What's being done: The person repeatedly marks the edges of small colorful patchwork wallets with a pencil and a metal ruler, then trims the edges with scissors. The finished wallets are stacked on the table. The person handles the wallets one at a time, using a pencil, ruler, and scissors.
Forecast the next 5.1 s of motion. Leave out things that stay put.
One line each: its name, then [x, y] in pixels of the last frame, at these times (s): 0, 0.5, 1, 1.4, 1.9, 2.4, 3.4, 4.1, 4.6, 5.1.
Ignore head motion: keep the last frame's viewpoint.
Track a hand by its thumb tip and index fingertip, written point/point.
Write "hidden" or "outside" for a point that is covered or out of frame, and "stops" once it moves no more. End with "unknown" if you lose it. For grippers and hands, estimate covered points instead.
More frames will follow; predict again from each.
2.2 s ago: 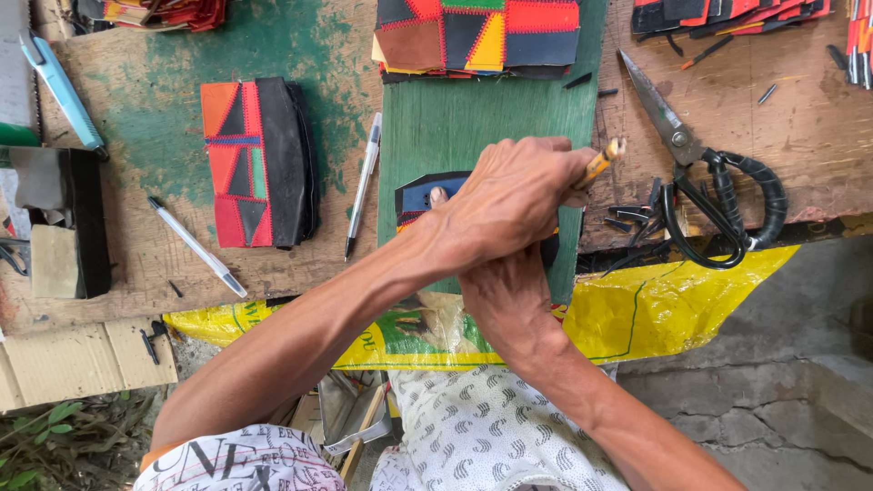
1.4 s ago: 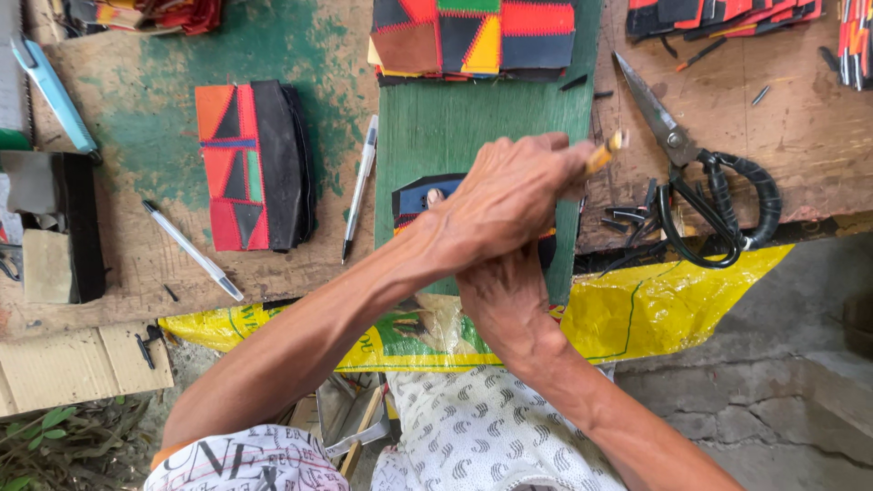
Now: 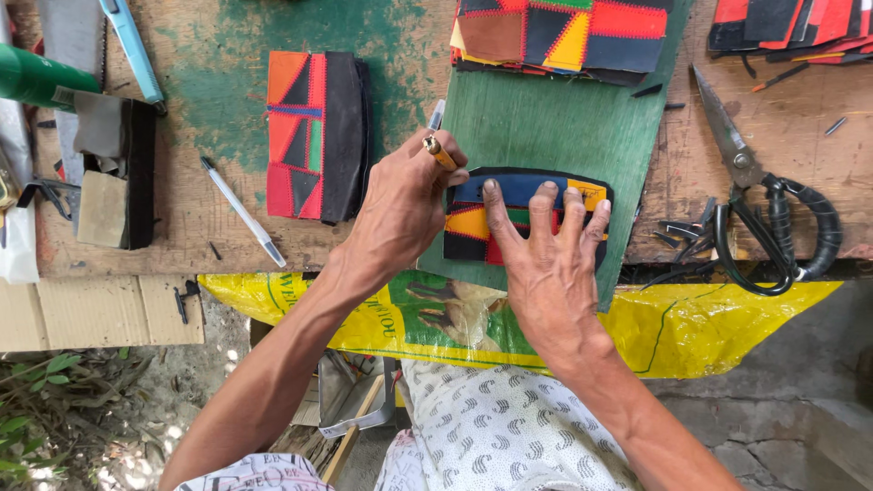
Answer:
yellow pencil: [443, 157] [619, 116] [626, 141] [444, 167] [454, 174] [437, 160] [485, 170] [618, 161] [634, 193] [399, 164]
blue ruler with yellow end: [529, 190] [529, 190] [529, 190] [529, 190] [529, 190] [529, 190] [529, 190] [529, 190] [563, 176] [608, 157]
left hand: [458, 175]/[456, 161] [588, 159]/[607, 146] [593, 164]/[604, 154] [457, 179]/[457, 165] [452, 193]/[456, 179] [462, 186]/[456, 176] [475, 187]/[487, 168] [590, 198]/[605, 183] [605, 216]/[617, 201] [448, 172]/[447, 168]
right hand: [527, 249]/[490, 185] [519, 255]/[498, 209] [518, 256]/[496, 202] [526, 250]/[483, 185] [527, 249]/[482, 186] [527, 249]/[486, 185] [523, 243]/[504, 184] [505, 255]/[507, 205] [507, 271]/[503, 226] [609, 204]/[624, 171]

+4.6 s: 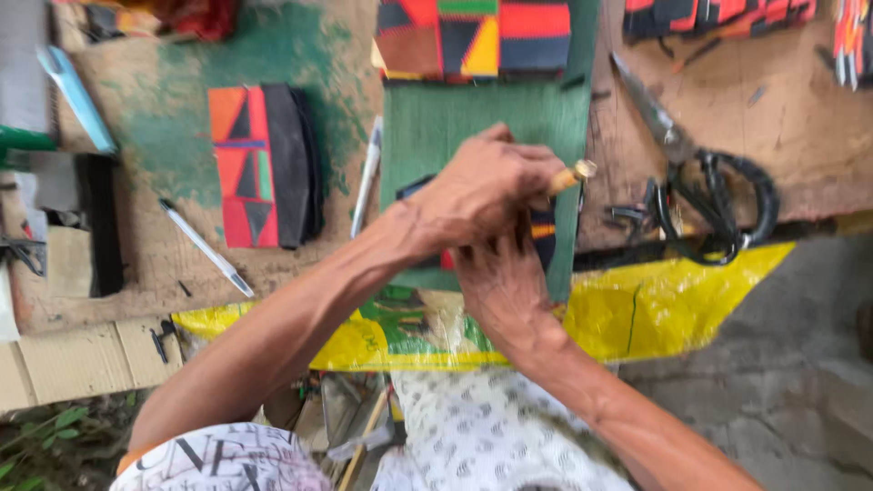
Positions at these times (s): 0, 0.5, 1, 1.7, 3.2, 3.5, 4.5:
yellow pencil: [563, 180] [341, 184] [359, 187] [455, 201] [363, 80] [258, 108] [264, 217]
blue ruler with yellow end: [494, 170] [518, 148] [510, 148] [513, 156] [398, 288] stops
patchwork wallet with two yellow triangles: [476, 222] [476, 222] [476, 222] [476, 222] [476, 222] [505, 209] [520, 36]
red patchwork wallet with blue stripe: [259, 166] [259, 166] [259, 166] [259, 166] [259, 166] [302, 182] [427, 242]
left hand: [541, 205]/[549, 189] [388, 185]/[387, 181] [397, 189]/[393, 186] [421, 207]/[431, 186] [341, 135]/[348, 109] [284, 174]/[228, 96] [275, 238]/[288, 216]
right hand: [469, 270]/[459, 228] [549, 193]/[555, 160] [547, 192]/[559, 156] [547, 190]/[561, 154] [552, 247]/[565, 190] [602, 176]/[610, 112] [644, 122]/[669, 69]

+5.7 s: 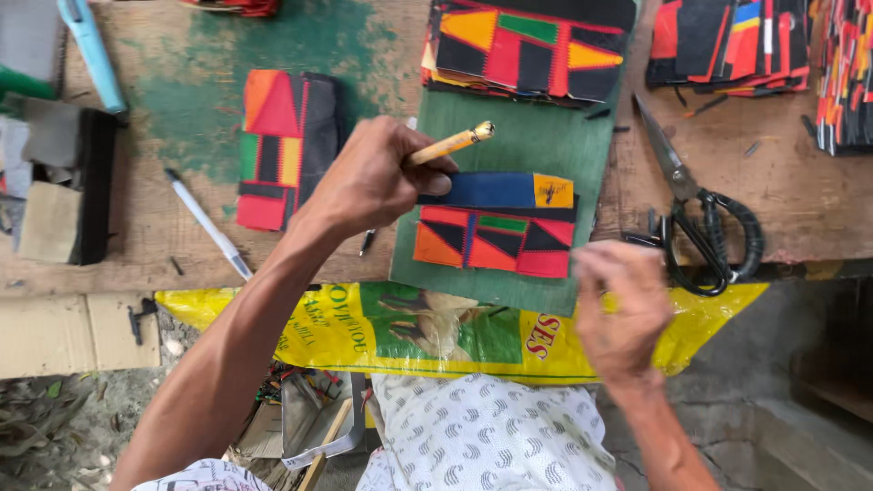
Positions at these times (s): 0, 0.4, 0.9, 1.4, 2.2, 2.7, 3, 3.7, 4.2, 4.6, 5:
yellow pencil: [445, 147] [462, 159] [461, 159] [465, 160] [471, 166] [470, 171] [473, 183] stops
left hand: [441, 181]/[452, 161] [444, 187]/[445, 174] [447, 187]/[446, 175] [447, 187]/[446, 175] [426, 189]/[435, 179] stops
right hand: [579, 263]/[580, 252] [497, 274]/[500, 241] [495, 275]/[500, 239] [497, 276]/[500, 239] [495, 280]/[499, 241] [494, 278]/[500, 241] [493, 277]/[499, 238] [517, 266]/[519, 216] [566, 221]/[543, 206] stops

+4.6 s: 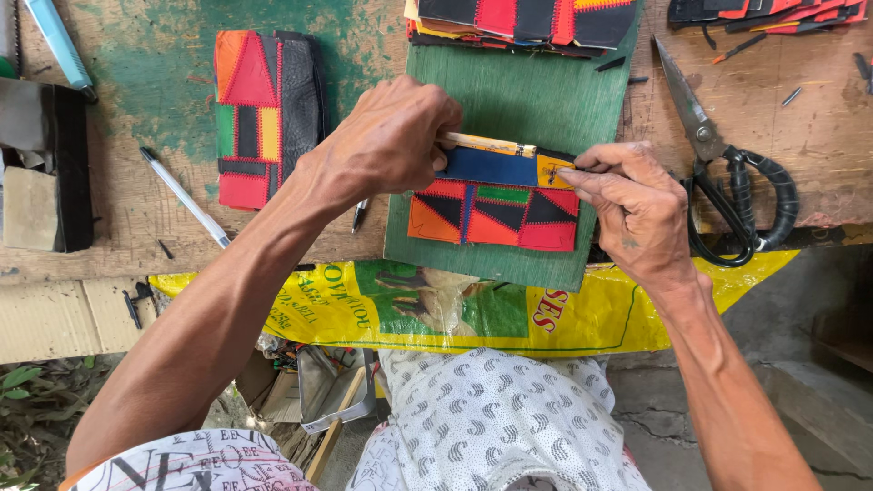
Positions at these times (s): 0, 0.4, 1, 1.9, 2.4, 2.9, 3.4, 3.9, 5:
yellow pencil: [482, 143] [481, 143] [482, 140] [491, 146] [586, 51] [623, 139] [635, 150] [629, 167] [420, 144]
left hand: [427, 161]/[433, 146] [429, 163]/[436, 145] [427, 160]/[429, 146] [434, 164]/[436, 146] [602, 121]/[609, 105] [573, 187]/[600, 170] [584, 175]/[613, 156] [590, 191]/[610, 175] [425, 162]/[434, 141]
right hand: [587, 186]/[569, 175] [585, 188]/[565, 174] [563, 217]/[553, 180] [514, 221]/[494, 168] [490, 231]/[490, 179] [481, 240]/[480, 193] [481, 243]/[473, 194] [483, 241]/[475, 189] [499, 233]/[464, 170]

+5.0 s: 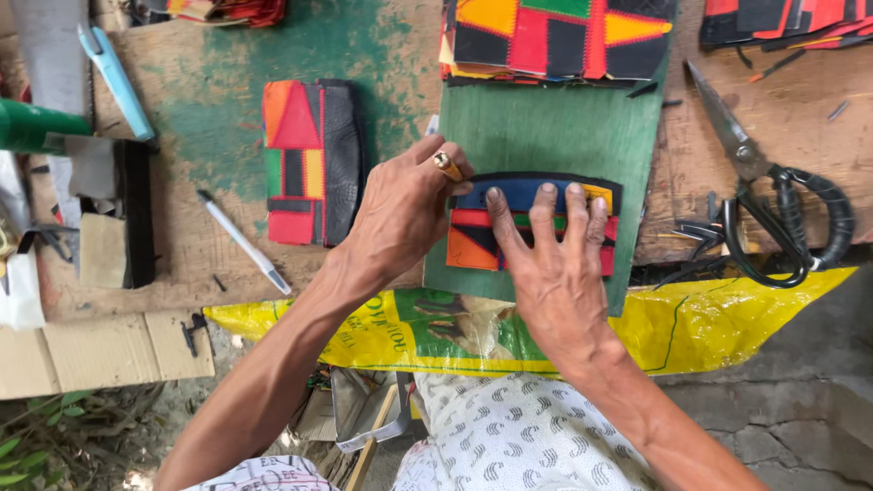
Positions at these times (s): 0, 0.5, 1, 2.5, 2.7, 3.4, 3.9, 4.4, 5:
yellow pencil: [452, 170] [617, 106] [527, 135] [446, 162] [461, 184] [547, 106] [627, 164] [636, 160] [410, 185]
blue ruler with yellow end: [532, 195] [532, 195] [532, 195] [532, 195] [532, 195] [532, 195] [532, 195] [566, 188] [610, 178]
left hand: [457, 186]/[465, 167] [589, 164]/[607, 151] [526, 178]/[528, 163] [464, 189]/[467, 175] [459, 202]/[473, 188] [569, 162]/[578, 145] [598, 197]/[618, 180] [580, 196]/[592, 188] [458, 195]/[454, 188]
right hand: [530, 252]/[495, 192] [520, 265]/[501, 205] [523, 253]/[503, 196] [521, 243]/[493, 185] [520, 244]/[493, 188] [509, 244]/[500, 199] [505, 246]/[509, 199] [533, 253]/[509, 210] [614, 214]/[625, 185]

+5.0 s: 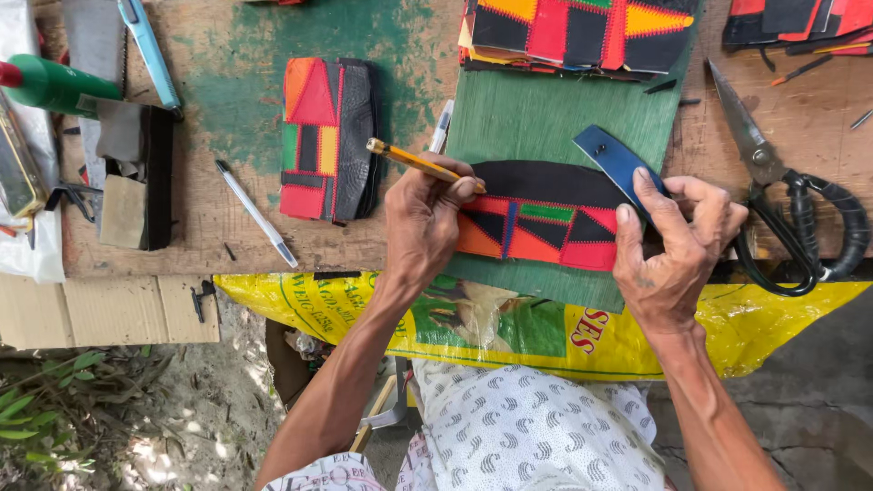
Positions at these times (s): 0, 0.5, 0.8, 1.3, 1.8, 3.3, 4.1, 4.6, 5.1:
yellow pencil: [426, 165] [440, 157] [473, 166] [556, 157] [580, 174] [522, 133] stops
blue ruler with yellow end: [625, 168] [628, 162] [629, 165] [651, 173] [658, 176] [647, 236] stops
red patchwork wallet with blue stripe: [542, 214] [542, 214] [542, 214] [542, 214] [542, 214] [518, 252] [523, 288] [540, 293] [528, 285]
black-handled scissors: [767, 168] [767, 168] [767, 168] [767, 168] [767, 168] [843, 303] [715, 317] [644, 350] [660, 348]
left hand: [472, 180]/[468, 172] [478, 175]/[474, 167] [480, 188]/[489, 173] [574, 182]/[580, 170] [589, 193]/[595, 183] [473, 259]/[449, 247] [571, 318]/[574, 284] [589, 314]/[595, 300] [574, 307]/[567, 277]
right hand: [624, 211]/[637, 182] [627, 210]/[638, 178] [625, 209]/[639, 176] [631, 202]/[654, 183] [629, 202]/[656, 179] [754, 404]/[743, 342] [636, 354]/[646, 370] [596, 385]/[597, 380] [601, 372]/[599, 392]

